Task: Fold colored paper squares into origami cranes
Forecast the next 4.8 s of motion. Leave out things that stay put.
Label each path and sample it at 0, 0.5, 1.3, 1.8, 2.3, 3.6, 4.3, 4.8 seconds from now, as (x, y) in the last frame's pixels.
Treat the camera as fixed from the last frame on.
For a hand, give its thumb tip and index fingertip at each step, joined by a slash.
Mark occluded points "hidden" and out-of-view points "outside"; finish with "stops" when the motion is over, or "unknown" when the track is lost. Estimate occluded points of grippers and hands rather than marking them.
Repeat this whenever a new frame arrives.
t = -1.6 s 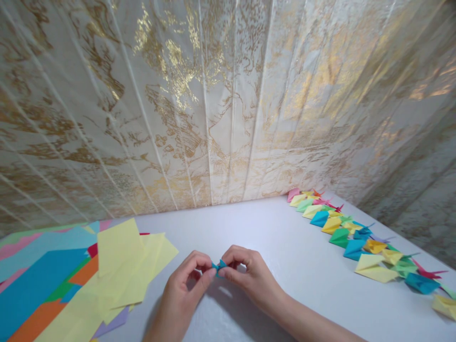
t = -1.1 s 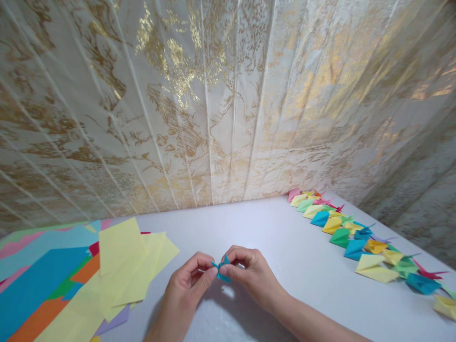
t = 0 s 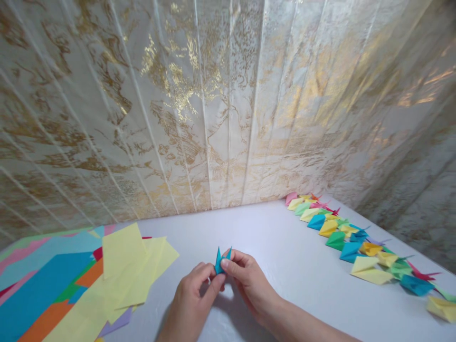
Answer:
blue origami crane: (221, 263) (214, 261) (211, 269) (216, 267) (213, 269) (215, 277) (214, 283) (206, 269)
left hand: (224, 274)/(221, 289) (216, 271)/(212, 285) (205, 263)/(205, 270) (205, 262)/(203, 278) (207, 265)/(204, 274) (205, 268)/(205, 281) (206, 272)/(205, 283) (208, 262)/(202, 279)
right hand: (222, 263)/(226, 273) (214, 252)/(217, 260) (208, 262)/(210, 267) (210, 266)/(202, 270) (210, 268)/(203, 272) (209, 266)/(213, 272) (210, 266)/(214, 273) (216, 256)/(215, 248)

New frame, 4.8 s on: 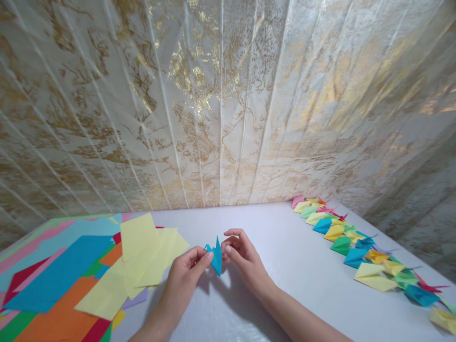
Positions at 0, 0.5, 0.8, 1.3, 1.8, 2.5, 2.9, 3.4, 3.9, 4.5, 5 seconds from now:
blue origami crane: (216, 258) (216, 259) (219, 261) (216, 256) (214, 249) (218, 256) (215, 259) (215, 262) (220, 259) stops
left hand: (218, 252)/(211, 268) (214, 251)/(205, 269) (218, 255)/(211, 270) (217, 257)/(214, 264) (214, 256)/(211, 258) (217, 258)/(207, 257) (220, 267)/(214, 280) (221, 269)/(218, 278) (222, 263)/(219, 283) (220, 263)/(214, 280) (219, 265)/(219, 275)
right hand: (226, 248)/(224, 241) (217, 257)/(221, 259) (218, 256)/(225, 252) (218, 253)/(223, 256) (217, 256)/(223, 257) (213, 258)/(218, 261) (214, 256)/(221, 264) (215, 250)/(219, 263) (219, 249)/(224, 262) (221, 250)/(221, 253) (220, 249)/(219, 262)

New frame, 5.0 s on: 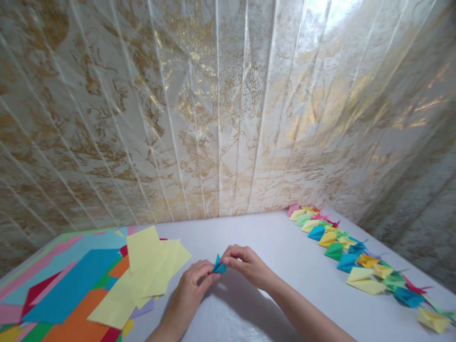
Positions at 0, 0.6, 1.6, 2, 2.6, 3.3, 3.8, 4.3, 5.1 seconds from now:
blue origami crane: (219, 266) (272, 292) outside hidden hidden hidden hidden hidden hidden
yellow paper square: (116, 304) (116, 304) (116, 304) (116, 304) (120, 296) (127, 292) (214, 279) (218, 285) (218, 281)
left hand: (220, 273)/(220, 283) (219, 275)/(221, 277) (223, 279)/(220, 277) (220, 280)/(225, 283) (144, 264)/(145, 249) (143, 258)/(145, 261) (217, 305)/(222, 318) (219, 324)/(222, 300) (231, 340)/(221, 300)
right hand: (221, 258)/(220, 271) (267, 286)/(265, 295) outside (428, 306)/(405, 292) (219, 309)/(200, 308) (221, 308)/(203, 311) (232, 303)/(221, 303) (229, 274)/(228, 280) (229, 272)/(220, 267)

